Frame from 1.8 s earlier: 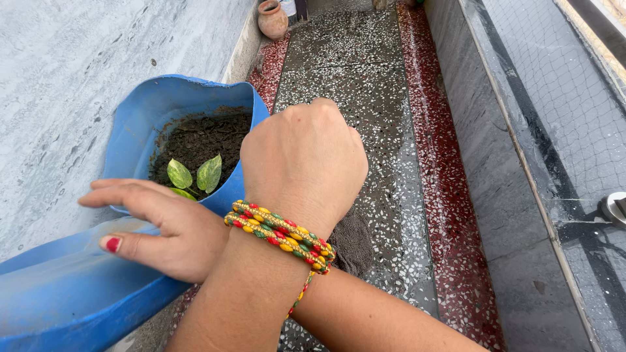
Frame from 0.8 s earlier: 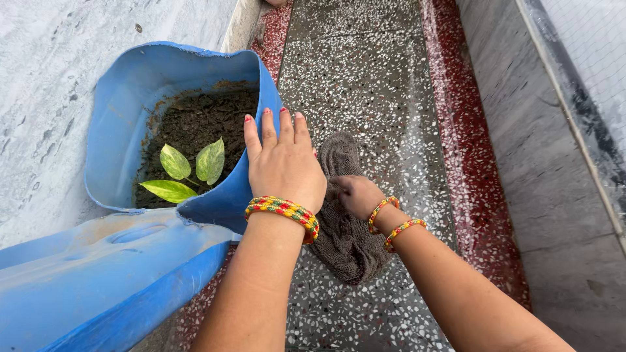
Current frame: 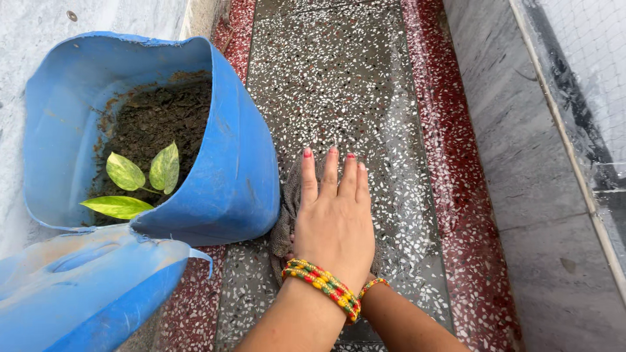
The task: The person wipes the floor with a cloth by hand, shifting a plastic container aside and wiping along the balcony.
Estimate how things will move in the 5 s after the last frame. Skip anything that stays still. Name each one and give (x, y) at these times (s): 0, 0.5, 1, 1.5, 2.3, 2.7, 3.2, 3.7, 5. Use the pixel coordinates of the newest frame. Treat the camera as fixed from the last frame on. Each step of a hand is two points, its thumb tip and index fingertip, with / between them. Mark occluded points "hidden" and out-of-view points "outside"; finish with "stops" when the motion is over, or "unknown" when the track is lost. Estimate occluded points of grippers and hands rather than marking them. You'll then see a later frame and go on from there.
grey-brown knitted cloth: (288, 223) (391, 190) (431, 229) (308, 333) outside outside outside outside outside
left hand: (358, 197)/(354, 155) (329, 234)/(330, 190) (290, 262)/(284, 217) outside/(131, 324) unknown
right hand: (292, 260)/(288, 231) (374, 201)/(381, 175) (393, 260)/(403, 226) (309, 321)/(305, 285) outside outside outside outside outside

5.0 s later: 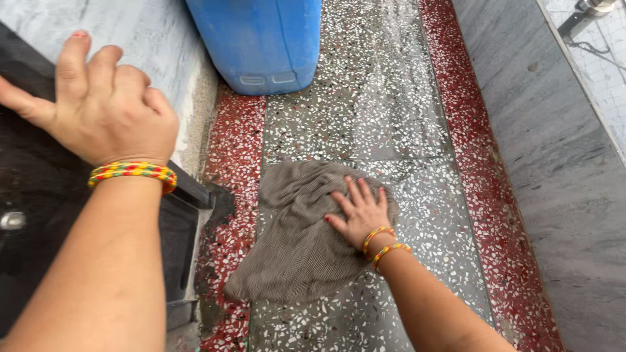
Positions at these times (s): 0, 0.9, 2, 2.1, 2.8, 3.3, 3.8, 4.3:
grey-brown knitted cloth: (308, 230) (382, 204) (428, 184) (429, 210) (363, 285) (336, 216) (375, 199) (364, 286)
left hand: (115, 100)/(126, 97) (240, 97)/(245, 96) (343, 191)/(341, 187) (354, 197)/(352, 190) (384, 205)/(380, 203) (280, 226)/(275, 219) (228, 273)/(226, 263) outside
right hand: (327, 218)/(335, 192) (360, 252)/(368, 218) (437, 221)/(457, 192) (441, 263)/(461, 231) outside/(352, 306) (348, 215)/(359, 181) (384, 203)/(401, 175) (350, 334)/(350, 286)

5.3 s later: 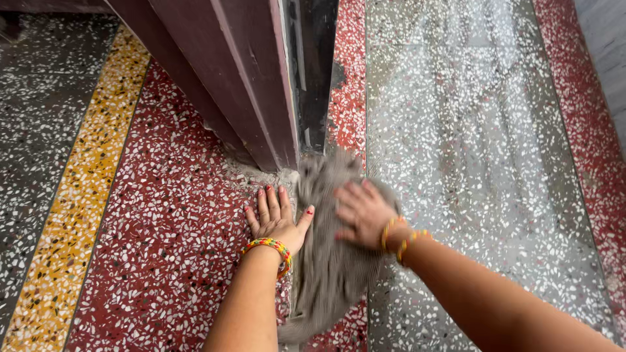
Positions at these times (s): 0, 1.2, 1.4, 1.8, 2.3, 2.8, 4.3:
grey-brown knitted cloth: (335, 240) (355, 283) (402, 259) (521, 256) (437, 216) (567, 177) (471, 277)
left hand: (311, 209)/(279, 187) (315, 199)/(280, 179) (310, 194)/(274, 170) (393, 218)/(359, 175) (388, 243)/(365, 184) (388, 244)/(365, 184) (399, 214)/(388, 181)
right hand: (340, 235)/(343, 212) (369, 324)/(361, 276) (418, 287)/(434, 238) (518, 268)/(563, 253) (428, 219)/(427, 189) (576, 186)/(613, 174) (504, 212)/(520, 199)

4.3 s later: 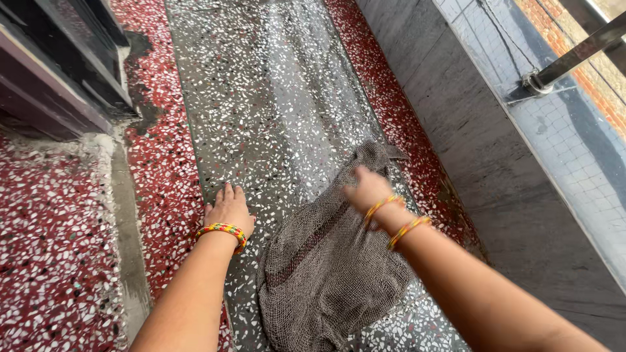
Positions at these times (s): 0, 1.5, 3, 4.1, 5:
grey-brown knitted cloth: (331, 259) (297, 154) (394, 237) (360, 235) (360, 222)
left hand: (253, 217)/(236, 185) (295, 232)/(236, 189) (287, 185)/(230, 146) (309, 188)/(289, 147) (300, 192)/(275, 152)
right hand: (343, 188)/(355, 173) (268, 169)/(262, 143) (389, 253)/(426, 231) (357, 232)/(380, 200) (353, 210)/(375, 178)

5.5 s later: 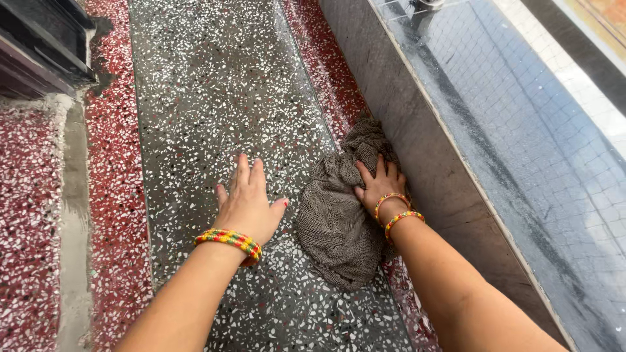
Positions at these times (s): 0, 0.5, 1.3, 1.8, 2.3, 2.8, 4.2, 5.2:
grey-brown knitted cloth: (347, 203) (379, 160) (435, 259) (386, 198) (287, 242) (233, 246) (105, 259) outside
left hand: (284, 201)/(253, 160) (283, 203)/(257, 162) (276, 201)/(250, 162) (270, 206)/(242, 168) (208, 237)/(168, 207) (80, 300)/(17, 285) outside outside
right hand: (352, 188)/(360, 159) (428, 170)/(411, 151) (436, 199)/(421, 190) (378, 210)/(372, 178) (275, 275)/(270, 232) (226, 235)/(218, 211) (85, 269)/(78, 235) outside

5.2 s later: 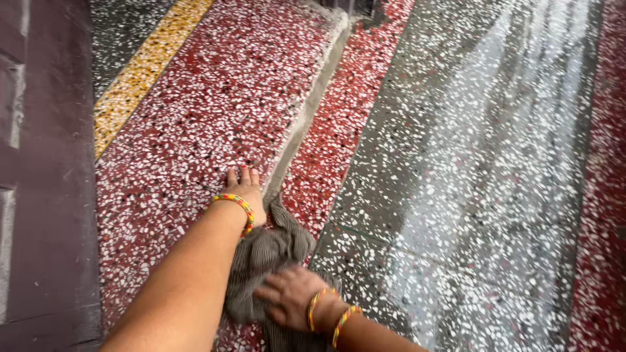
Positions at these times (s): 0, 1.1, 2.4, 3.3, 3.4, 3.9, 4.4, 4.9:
grey-brown knitted cloth: (272, 276) (503, 178) (430, 174) (305, 293) (326, 271) (512, 238) (520, 235) (446, 237)
left hand: (255, 213)/(251, 169) (367, 254)/(357, 186) (246, 221)/(243, 187) (273, 220)/(265, 178) (274, 216)/(271, 179) (281, 169)/(276, 139) (411, 211)/(373, 162) (405, 191)/(375, 166)
right hand: (272, 313)/(260, 289) (468, 178)/(490, 159) (415, 175)/(429, 150) (284, 337)/(285, 306) (313, 282)/(318, 250) (492, 250)/(523, 232) (497, 245)/(531, 227) (424, 229)/(431, 205)

